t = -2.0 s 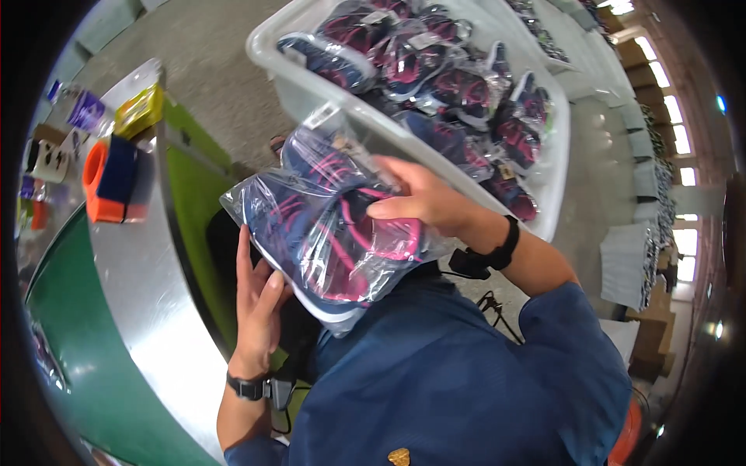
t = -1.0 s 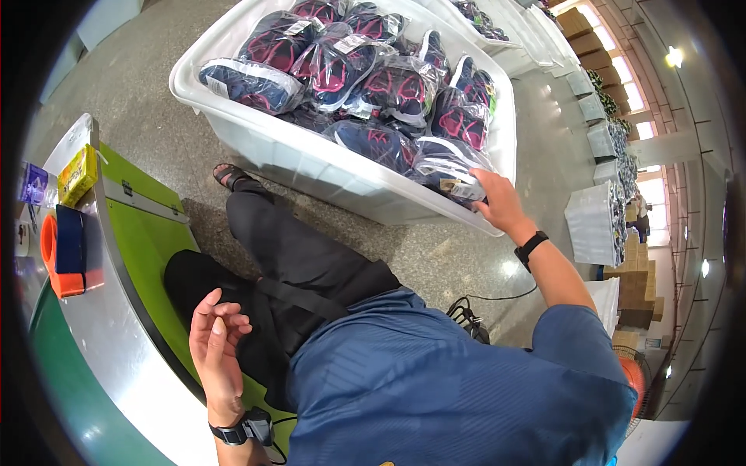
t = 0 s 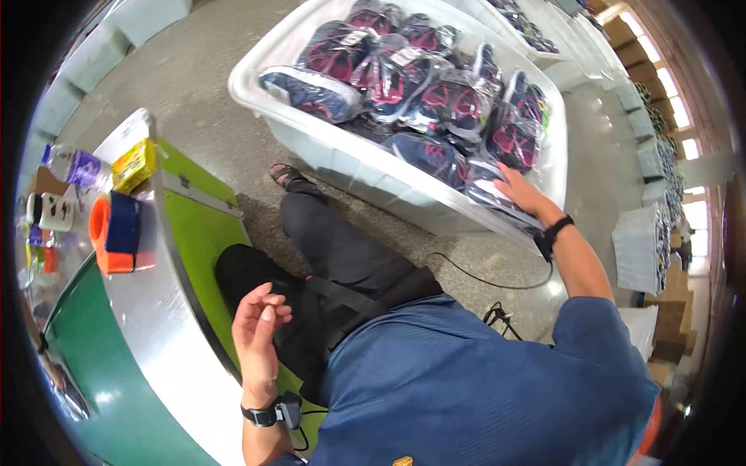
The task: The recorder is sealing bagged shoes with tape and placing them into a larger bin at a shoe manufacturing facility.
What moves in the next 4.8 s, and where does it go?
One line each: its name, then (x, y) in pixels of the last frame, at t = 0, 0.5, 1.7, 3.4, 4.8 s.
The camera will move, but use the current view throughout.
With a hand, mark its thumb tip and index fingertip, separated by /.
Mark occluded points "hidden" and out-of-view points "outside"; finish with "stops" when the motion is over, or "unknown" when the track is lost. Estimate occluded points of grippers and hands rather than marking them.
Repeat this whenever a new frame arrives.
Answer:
left hand: (267, 307)/(269, 286) (226, 326)/(226, 300) (287, 288)/(279, 272) (295, 292)/(283, 272) (296, 294)/(285, 274)
right hand: (494, 182)/(499, 164) (412, 144)/(405, 112) (358, 142)/(354, 110) stops

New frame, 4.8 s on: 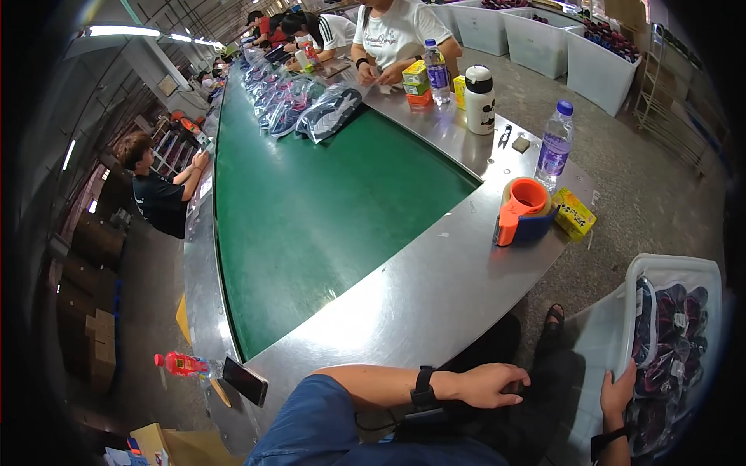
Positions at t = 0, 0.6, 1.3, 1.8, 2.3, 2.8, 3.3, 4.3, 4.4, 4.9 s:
bagged navy and pink shoes: (329, 112) (329, 112) (329, 112) (329, 112) (329, 112) (329, 112) (329, 112) (345, 149) (349, 151) (373, 193)
left hand: (517, 401)/(526, 383) (516, 401)/(526, 383) (512, 404)/(525, 385) (498, 393)/(512, 378) (498, 378)/(507, 363) (494, 400)/(510, 388) (428, 279)/(447, 275) (338, 174)/(321, 152) (343, 182)/(328, 159) (318, 196)/(349, 207)
right hand: (612, 376)/(635, 359) (613, 376)/(635, 359) (610, 381)/(633, 362) (601, 368)/(623, 358) (602, 361)/(620, 353) (608, 368)/(630, 355) (609, 372)/(633, 357) (608, 381)/(632, 365) (609, 380)/(633, 364) (609, 375)/(632, 362)

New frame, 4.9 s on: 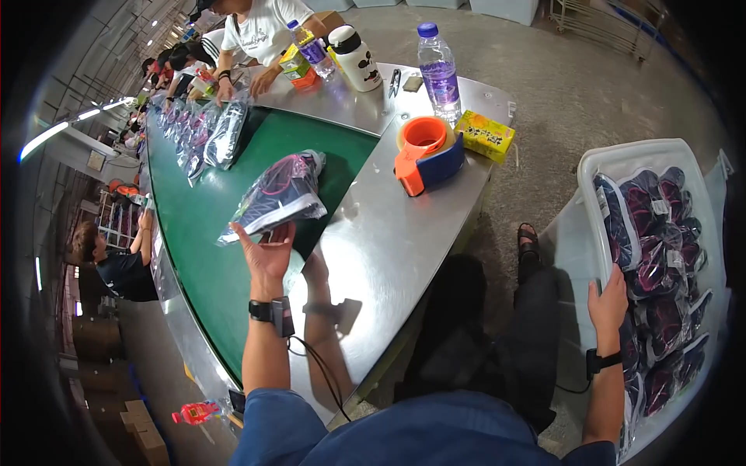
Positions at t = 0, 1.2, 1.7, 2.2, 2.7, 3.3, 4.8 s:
bagged navy and pink shoes: (277, 196) (593, 340) (642, 327) (634, 322) (639, 331) stops
left hand: (231, 221)/(269, 215) (553, 347)/(561, 331) (527, 337)/(532, 320) (525, 335)/(530, 321) (519, 334)/(525, 323) (519, 332)/(523, 320) (481, 321)/(485, 301)
right hand: (596, 284)/(616, 264) (574, 384)/(596, 358) (625, 365)/(647, 345) (636, 319)/(655, 306) (592, 306)/(611, 283) (586, 295)/(603, 271) (594, 302)/(614, 271)

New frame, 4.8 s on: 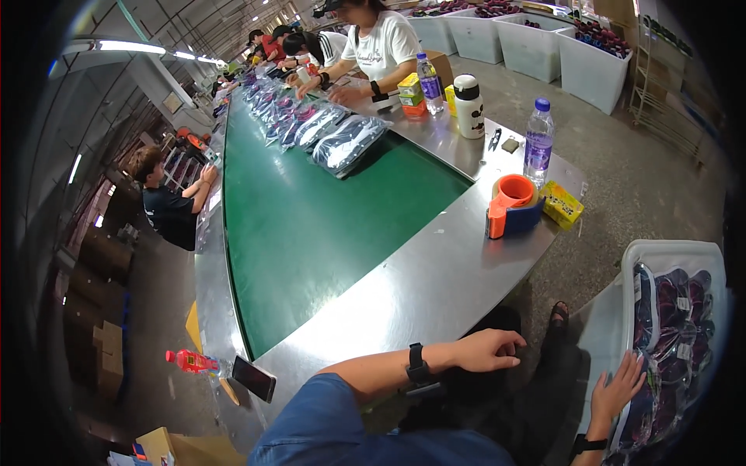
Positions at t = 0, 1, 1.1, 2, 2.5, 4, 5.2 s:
bagged navy and pink shoes: (350, 144) (350, 144) (350, 144) (350, 144) (350, 144) (350, 144) (412, 180)
orange and blue tape dispenser: (514, 205) (514, 195) (516, 195) (263, 302) (212, 325) (222, 322) (222, 322)
left hand: (516, 361)/(522, 346) (517, 212)/(513, 191) (518, 215)/(514, 197) (270, 300)/(264, 295) (236, 301)/(221, 292) (540, 386)/(550, 377) (417, 234)/(401, 209)

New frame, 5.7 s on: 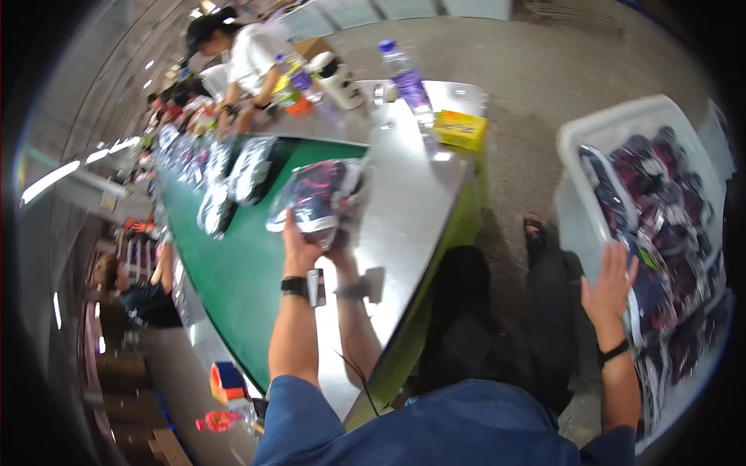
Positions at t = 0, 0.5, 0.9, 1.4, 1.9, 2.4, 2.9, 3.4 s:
bagged navy and pink shoes: (316, 198) (360, 233) (556, 312) (592, 319) (638, 258) (680, 148) stops
left hand: (284, 209)/(304, 203) (301, 256)/(322, 238) (487, 271)/(528, 281) (560, 274)/(587, 292) (492, 252)/(510, 267) (492, 243)/(507, 252) (494, 249)/(507, 258) (472, 286)/(489, 290)
right hand: (586, 279)/(609, 242) (580, 276)/(603, 245) (609, 314)/(619, 275) (643, 319)/(620, 308) (685, 272)/(669, 257) (686, 177)/(681, 183) (595, 247)/(608, 224) (574, 251)/(584, 221)

